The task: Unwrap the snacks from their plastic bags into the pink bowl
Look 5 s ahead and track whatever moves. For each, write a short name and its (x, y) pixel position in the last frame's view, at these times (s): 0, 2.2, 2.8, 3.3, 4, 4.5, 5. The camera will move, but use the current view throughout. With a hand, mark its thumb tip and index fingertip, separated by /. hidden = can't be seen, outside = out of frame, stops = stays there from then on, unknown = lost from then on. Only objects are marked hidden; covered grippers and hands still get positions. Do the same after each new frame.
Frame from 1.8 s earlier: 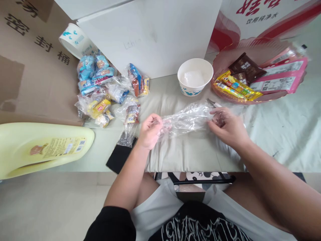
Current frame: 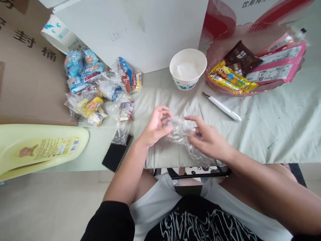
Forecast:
clear plastic bag: (185, 135) hidden (176, 124) (180, 135) (169, 131) (180, 62) (183, 66)
right hand: (189, 137)/(184, 120) (168, 150)/(161, 127) (178, 123)/(183, 125) (186, 124)/(185, 134) (180, 140)/(172, 136) (190, 128)/(185, 129) (194, 126)/(188, 128)

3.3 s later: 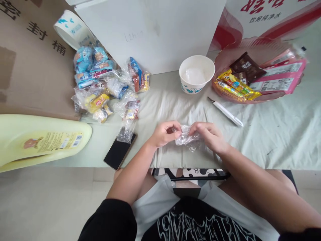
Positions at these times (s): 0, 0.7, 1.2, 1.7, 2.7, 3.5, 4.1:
clear plastic bag: (187, 136) (176, 131) (193, 66) (194, 70) (196, 75) stops
clear plastic bag: (129, 120) (129, 120) (129, 120) (135, 121) (149, 124) (180, 135) (176, 120)
bunch of small yellow and brown snack packets: (131, 110) (131, 110) (131, 110) (136, 111) (148, 114) (184, 130) (177, 118)
left hand: (182, 131)/(179, 133) (187, 135)/(184, 126) (192, 73)/(190, 72) (196, 54)/(191, 52) (153, 126)/(151, 106) (186, 146)/(189, 116) (181, 119)/(178, 112)
right hand: (193, 125)/(190, 135) (186, 140)/(179, 136) (195, 129)/(191, 130) (200, 127)/(194, 130) (195, 132)/(193, 121) (189, 121)/(191, 116) (185, 135)/(183, 119)

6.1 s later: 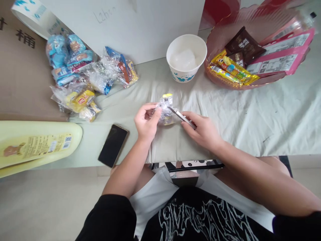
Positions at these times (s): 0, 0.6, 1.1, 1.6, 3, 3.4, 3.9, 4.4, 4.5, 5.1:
clear plastic bag: (166, 111) (179, 121) (169, 121) (167, 124) (174, 123) (170, 121) (166, 119) (168, 120) (169, 121) (165, 116)
bunch of small yellow and brown snack packets: (167, 109) (174, 117) (167, 120) (165, 122) (169, 123) (169, 123) (174, 124) (180, 126) (183, 128) (190, 115)
white utility knife: (184, 118) (200, 100) (208, 105) stops
left hand: (160, 107)/(153, 108) (154, 113)/(155, 126) (158, 110)/(152, 107) (147, 105)/(144, 105) (152, 107)/(149, 108) (156, 107)/(152, 109) (160, 112)/(155, 109) (161, 116)/(163, 113) (162, 115)/(163, 112) (148, 107)/(145, 108)
right hand: (182, 123)/(177, 117) (200, 108)/(196, 100) (195, 120)/(186, 119) (178, 155)/(173, 129) (198, 116)/(191, 115) (183, 128)/(177, 126) (181, 126)/(178, 122) (172, 137)/(172, 115) (172, 137)/(172, 114) (183, 121)/(186, 99)

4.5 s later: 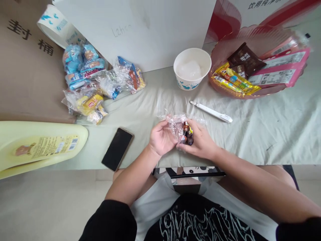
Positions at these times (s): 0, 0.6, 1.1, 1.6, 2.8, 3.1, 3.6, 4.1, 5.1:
clear plastic bag: (175, 126) (171, 121) (183, 124) (175, 119) (179, 112) (178, 116) (179, 115) (177, 113) (176, 112)
bunch of small yellow and brown snack packets: (188, 133) (195, 121) (255, 64) (239, 71) stops
left hand: (168, 120)/(169, 117) (155, 112)/(153, 113) (158, 113)/(156, 113) (155, 112)/(152, 113) (157, 122)/(158, 123) (163, 131)/(161, 134) (160, 128)/(156, 133) (152, 120)/(151, 123) (149, 117)/(146, 121)
right hand: (177, 142)/(178, 119) (188, 126)/(192, 106) (240, 83)/(299, 23) (188, 131)/(181, 123) (200, 119)/(203, 125) (193, 131)/(200, 134) (194, 127)/(195, 127) (195, 128)/(193, 122) (203, 121)/(205, 123)

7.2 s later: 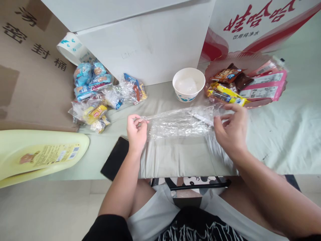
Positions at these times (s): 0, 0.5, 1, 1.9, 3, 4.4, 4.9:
clear plastic bag: (181, 123) (175, 128) (178, 125) (189, 140) (182, 139) (177, 128) (174, 123)
left hand: (145, 122)/(139, 120) (152, 128)/(154, 117) (166, 133)/(164, 126) (179, 147)/(182, 132) (175, 141)/(178, 139) (166, 129)/(162, 138) (170, 138)/(170, 134)
right hand: (217, 118)/(222, 111) (192, 137)/(185, 136) (184, 146)/(176, 142) (193, 138)/(200, 143) (191, 140)/(194, 141) (189, 135)/(188, 123) (184, 138)/(180, 134)

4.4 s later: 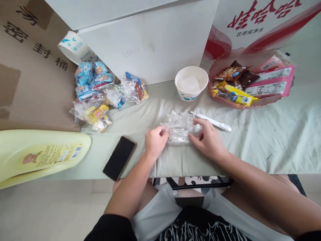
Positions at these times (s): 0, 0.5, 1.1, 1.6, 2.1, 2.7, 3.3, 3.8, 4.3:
clear plastic bag: (180, 127) (177, 122) (183, 129) (180, 133) (182, 134) (182, 135) (185, 146) (186, 147) (184, 144)
left hand: (168, 128)/(164, 137) (172, 137)/(173, 133) (176, 140)/(179, 131) (166, 129)/(166, 120) (177, 138)/(178, 133) (180, 135)/(179, 138) (181, 139)/(182, 141) (183, 141)/(184, 143) (185, 145)/(184, 137)
right hand: (191, 134)/(190, 122) (187, 137)/(182, 133) (194, 137)/(190, 136) (194, 133)/(191, 128) (189, 140)/(185, 140) (187, 140)/(190, 144) (192, 141)/(184, 140) (197, 146)/(184, 139) (191, 150)/(187, 133)

